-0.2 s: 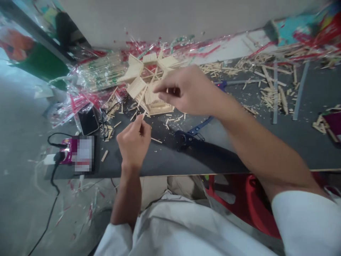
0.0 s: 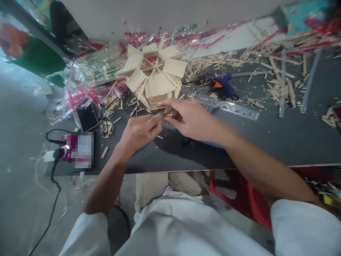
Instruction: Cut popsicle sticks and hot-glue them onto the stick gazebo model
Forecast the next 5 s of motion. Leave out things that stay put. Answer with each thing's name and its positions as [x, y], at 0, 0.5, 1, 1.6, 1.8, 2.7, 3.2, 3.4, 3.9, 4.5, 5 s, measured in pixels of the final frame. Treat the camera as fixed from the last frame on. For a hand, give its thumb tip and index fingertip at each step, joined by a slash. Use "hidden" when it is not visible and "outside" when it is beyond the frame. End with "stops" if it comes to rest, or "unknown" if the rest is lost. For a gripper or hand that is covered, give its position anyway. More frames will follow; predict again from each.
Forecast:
blue cutting pliers: [205, 141] [205, 141] [205, 141] [205, 141] [205, 141] [205, 141] [205, 141] [205, 141] [205, 141] [201, 136] [197, 124]
left hand: [157, 122]/[164, 117] [163, 119]/[168, 122] [164, 117]/[168, 123] [157, 111]/[163, 113] [165, 115]/[164, 114] [161, 116]/[164, 113] [162, 119]/[165, 115] [162, 120]/[163, 113] [161, 120]/[163, 116] stops
right hand: [167, 117]/[160, 111] [165, 115]/[169, 116] [166, 115]/[170, 117] [167, 112]/[171, 114] [166, 112]/[171, 114] [164, 123]/[162, 106] [167, 114]/[172, 113] [166, 113]/[172, 114] [168, 114]/[170, 114] [207, 145]/[202, 120] [198, 129]/[203, 137]

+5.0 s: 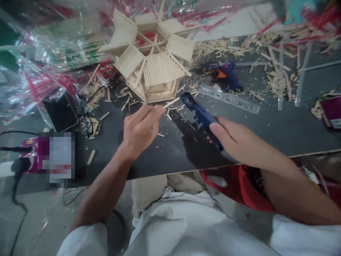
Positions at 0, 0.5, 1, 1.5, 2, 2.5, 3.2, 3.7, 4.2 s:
blue cutting pliers: [202, 119] [190, 124] [185, 124] [183, 124] [185, 124] [183, 127] [187, 127] stops
thin wooden stick: [171, 103] [173, 106] [172, 111] [171, 112] [172, 112] [175, 114] stops
left hand: [163, 113]/[165, 113] [164, 116]/[167, 116] [167, 117]/[168, 116] [167, 118]/[168, 117] [167, 120]/[170, 117] [167, 121]/[170, 121] [168, 122]/[172, 119] stops
right hand: [209, 124]/[209, 134] [198, 132]/[189, 136] [192, 136]/[182, 129] [191, 138]/[184, 126] [193, 139]/[186, 126] [186, 150]/[185, 130] [198, 145]/[190, 129] [200, 144]/[189, 131] [199, 142]/[189, 130]

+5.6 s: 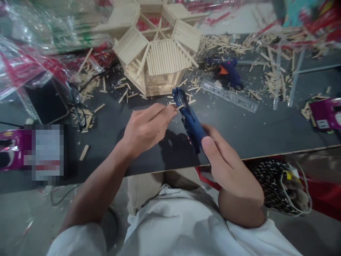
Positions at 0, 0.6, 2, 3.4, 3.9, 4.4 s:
blue cutting pliers: [190, 121] [190, 120] [187, 119] [197, 120] [191, 121] [191, 122]
thin wooden stick: [179, 108] [179, 108] [176, 107] [168, 107] [166, 106] [146, 92]
left hand: [171, 115]/[176, 112] [171, 114]/[174, 110] [171, 114]/[173, 112] [166, 111]/[167, 114] [163, 111]/[167, 103] [157, 106]/[165, 99]
right hand: [203, 137]/[190, 125] [203, 138]/[187, 125] [195, 133]/[184, 139] [202, 133]/[211, 133] [191, 129]/[204, 111] [224, 68]/[228, 68]

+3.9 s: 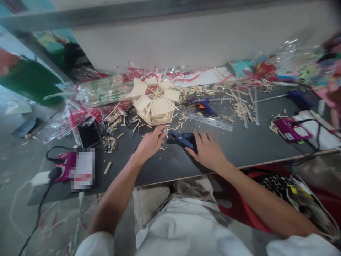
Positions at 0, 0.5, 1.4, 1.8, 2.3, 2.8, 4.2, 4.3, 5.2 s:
blue hot glue gun: [205, 107] [204, 105] [209, 95] [211, 93] [179, 71] [161, 84] stops
thin wooden stick: [166, 131] [153, 124] [124, 107] [126, 69] [124, 87] [133, 97] [132, 97] [129, 95] [134, 95]
left hand: [164, 134]/[167, 129] [160, 131]/[165, 127] [130, 110]/[126, 106] [136, 76]/[130, 63] [131, 95]/[128, 86] [135, 107]/[136, 95] [133, 106]/[135, 95] [132, 106]/[133, 93] [139, 102]/[138, 94]
right hand: [186, 146]/[194, 133] [200, 106]/[206, 105] [204, 106]/[209, 96] [199, 101]/[208, 95] [185, 86]/[185, 81] [173, 92]/[170, 89] [172, 92]/[169, 88] [172, 92]/[170, 89] [174, 89]/[168, 85]

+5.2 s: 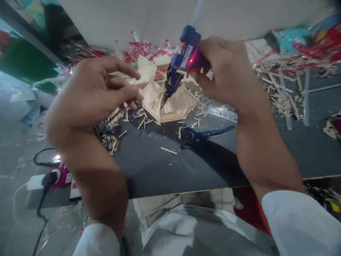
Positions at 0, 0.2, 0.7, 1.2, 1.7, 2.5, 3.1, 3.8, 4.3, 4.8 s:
blue hot glue gun: [183, 58] [185, 58] [189, 52] [235, 51] [230, 102] stops
thin wooden stick: [137, 82] [141, 84] [144, 89] [157, 101] [156, 93] [160, 94] [161, 98] [161, 101] stops
left hand: [144, 93]/[142, 80] [148, 95]/[143, 84] [147, 97]/[143, 94] [158, 104]/[156, 102] [160, 100]/[155, 98] [161, 102]/[161, 96] [159, 106]/[152, 113] [163, 116]/[155, 118] [161, 113]/[155, 116] [159, 113]/[152, 118]
right hand: [197, 72]/[188, 65] [197, 73]/[187, 63] [197, 73]/[191, 61] [230, 73]/[243, 64] [220, 75]/[221, 63] [162, 113]/[164, 108] [165, 102]/[162, 105] [154, 101]/[164, 102] [154, 102]/[163, 101] [160, 99]/[165, 102]

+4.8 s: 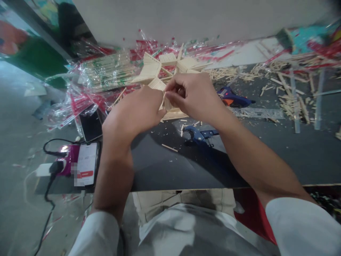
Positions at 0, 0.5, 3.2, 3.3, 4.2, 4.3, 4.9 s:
thin wooden stick: [169, 148] [169, 148] [172, 150] [172, 150] [159, 129] [164, 126] [165, 113]
left hand: [161, 109]/[155, 114] [161, 110]/[157, 112] [172, 149]/[171, 148] [169, 148]/[168, 150] [172, 122]/[169, 131] [172, 123]/[169, 130] [170, 119]/[172, 123]

